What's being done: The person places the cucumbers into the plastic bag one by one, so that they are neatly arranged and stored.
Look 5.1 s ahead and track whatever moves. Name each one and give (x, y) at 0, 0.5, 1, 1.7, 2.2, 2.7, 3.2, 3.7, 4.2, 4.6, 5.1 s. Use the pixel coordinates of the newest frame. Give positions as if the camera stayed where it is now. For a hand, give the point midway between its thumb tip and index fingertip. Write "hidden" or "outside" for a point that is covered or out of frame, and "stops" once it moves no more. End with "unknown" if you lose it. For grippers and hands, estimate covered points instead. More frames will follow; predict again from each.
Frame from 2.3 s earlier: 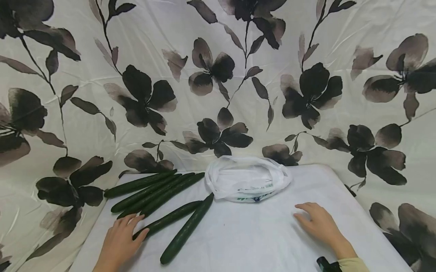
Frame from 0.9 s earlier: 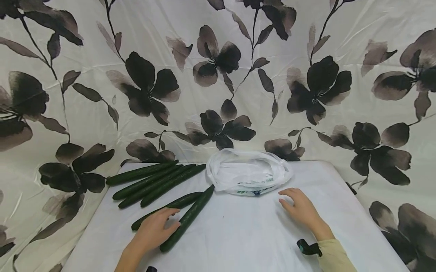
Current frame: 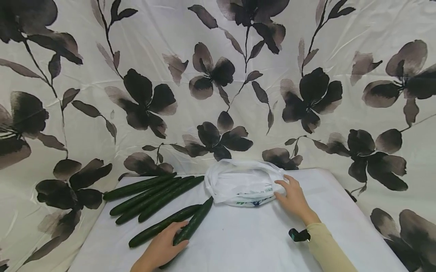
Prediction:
dark green cucumber: (188, 232) (189, 230) (189, 230) (189, 231) (189, 229) (190, 229) (194, 229) (197, 225) (201, 214) (211, 201) (226, 189)
left hand: (185, 229) (183, 227) (185, 228) (189, 228) (190, 225) (188, 225) (190, 227) (194, 223) (199, 212) (208, 200) (222, 189)

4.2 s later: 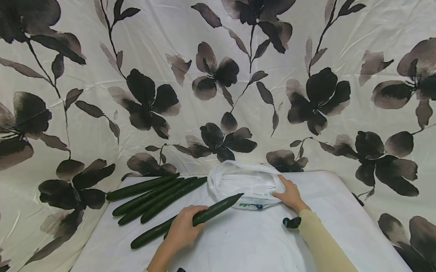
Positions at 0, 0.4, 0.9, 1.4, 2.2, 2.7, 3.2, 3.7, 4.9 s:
dark green cucumber: (204, 216) (214, 203) (229, 191) (243, 182) (248, 174) (254, 174) (260, 174) (256, 177) (245, 179)
left hand: (201, 214) (211, 202) (225, 191) (237, 182) (244, 173) (250, 173) (253, 173) (249, 176) (236, 178)

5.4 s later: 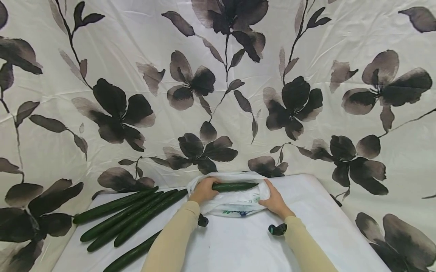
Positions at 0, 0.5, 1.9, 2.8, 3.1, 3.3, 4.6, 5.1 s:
left hand: (214, 187) (210, 184) (200, 192) (152, 233) (145, 238) (141, 242) (146, 245) (152, 241)

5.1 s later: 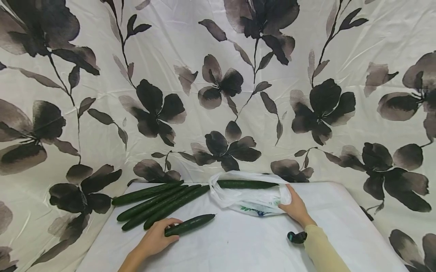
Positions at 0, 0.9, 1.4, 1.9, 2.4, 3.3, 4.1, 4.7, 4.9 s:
dark green cucumber: (176, 230) (192, 221) (204, 213) (216, 205) (228, 196) (244, 183) (251, 182) (247, 186) (246, 187)
left hand: (176, 228) (192, 220) (205, 212) (215, 205) (225, 196) (239, 183) (246, 182) (240, 185) (241, 187)

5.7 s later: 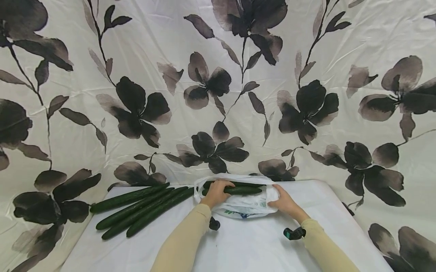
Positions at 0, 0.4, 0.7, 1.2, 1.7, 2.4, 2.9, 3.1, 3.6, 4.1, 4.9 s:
left hand: (227, 190) (226, 191) (225, 191) (217, 191) (217, 188) (219, 188) (211, 195) (203, 196) (176, 202) (159, 208) (156, 209)

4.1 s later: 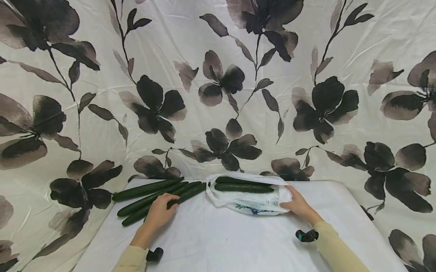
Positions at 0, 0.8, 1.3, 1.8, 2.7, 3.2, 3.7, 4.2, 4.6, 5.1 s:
dark green cucumber: (175, 201) (175, 202) (177, 205) (180, 206) (175, 205) (166, 202) (178, 197) (203, 195) (220, 192) (234, 189)
left hand: (174, 200) (170, 202) (174, 203) (179, 203) (174, 203) (162, 202) (174, 196) (198, 194) (214, 191) (227, 188)

